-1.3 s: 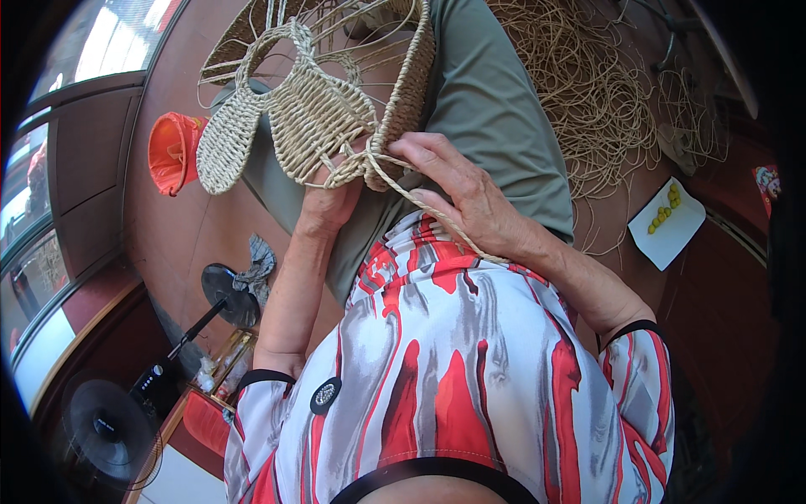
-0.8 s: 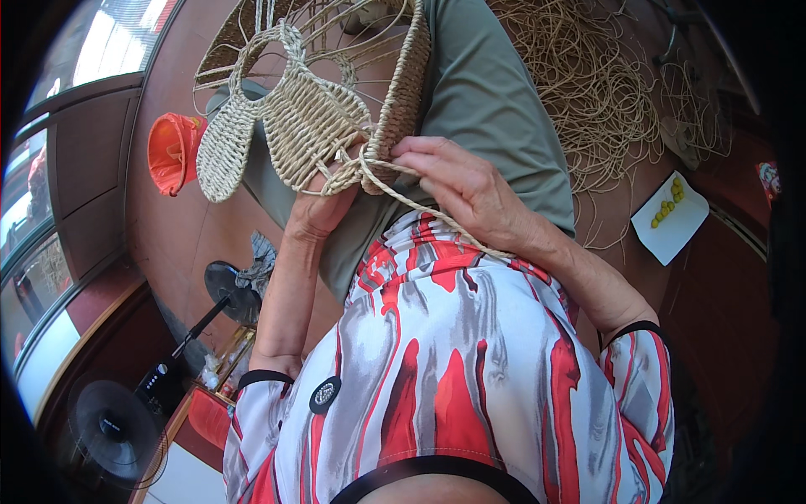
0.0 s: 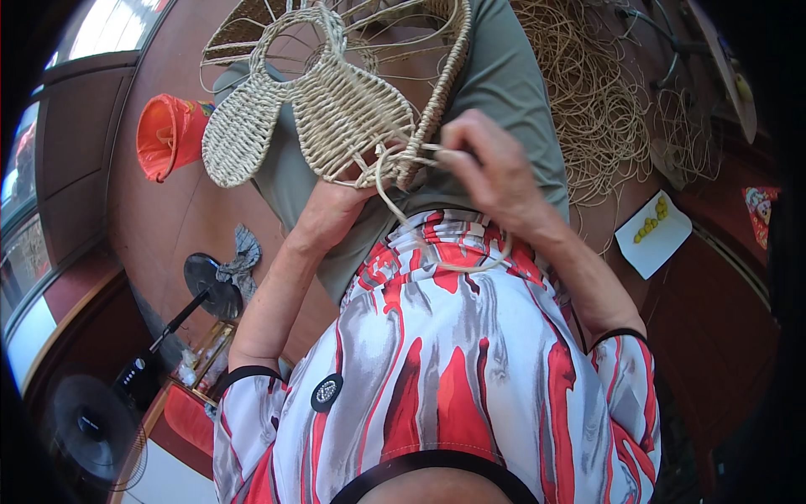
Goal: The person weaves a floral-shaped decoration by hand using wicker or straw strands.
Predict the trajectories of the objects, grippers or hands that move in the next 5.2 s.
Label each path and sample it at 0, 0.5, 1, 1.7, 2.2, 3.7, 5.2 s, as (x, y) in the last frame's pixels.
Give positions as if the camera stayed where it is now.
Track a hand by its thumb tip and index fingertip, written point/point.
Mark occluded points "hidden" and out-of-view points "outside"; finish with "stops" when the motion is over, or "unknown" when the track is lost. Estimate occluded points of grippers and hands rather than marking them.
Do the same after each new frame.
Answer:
woven wicker basket with flower petals: (338, 78) (325, 87) (323, 92) (322, 90) (335, 89) stops
straw weaving strand: (409, 227) (437, 162) (449, 144) (360, 171) hidden (443, 206) (323, 235)
left hand: (388, 183)/(391, 136) (352, 175)/(372, 146) (375, 154)/(387, 130) (406, 158)/(404, 135) (412, 183)/(412, 139) (383, 154)/(389, 128) (262, 271)/(251, 247)
right hand: (473, 151)/(479, 146) (482, 169)/(475, 139) (488, 161)/(478, 130) (393, 146)/(395, 131) unknown

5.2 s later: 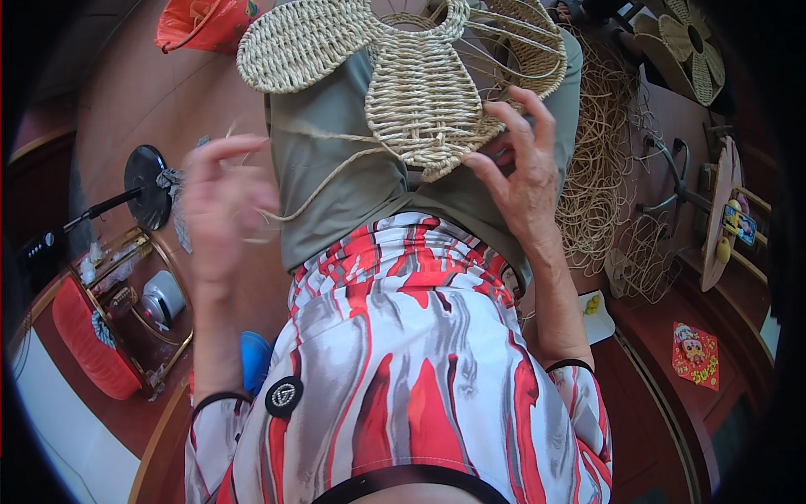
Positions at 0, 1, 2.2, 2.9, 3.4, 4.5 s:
straw weaving strand: (315, 189) (236, 192) (293, 112) (394, 198) (286, 167) (538, 166)
left hand: (235, 195)/(233, 164) (130, 219)/(128, 236) (329, 189)/(348, 173) (382, 144)/(397, 135) (164, 197)/(165, 204) (372, 148)/(395, 147)
right hand: (470, 154)/(492, 110) (503, 145)/(511, 126) (391, 172)/(390, 128) (420, 159)/(412, 133) (462, 140)/(469, 113) (695, 109)/(690, 97)

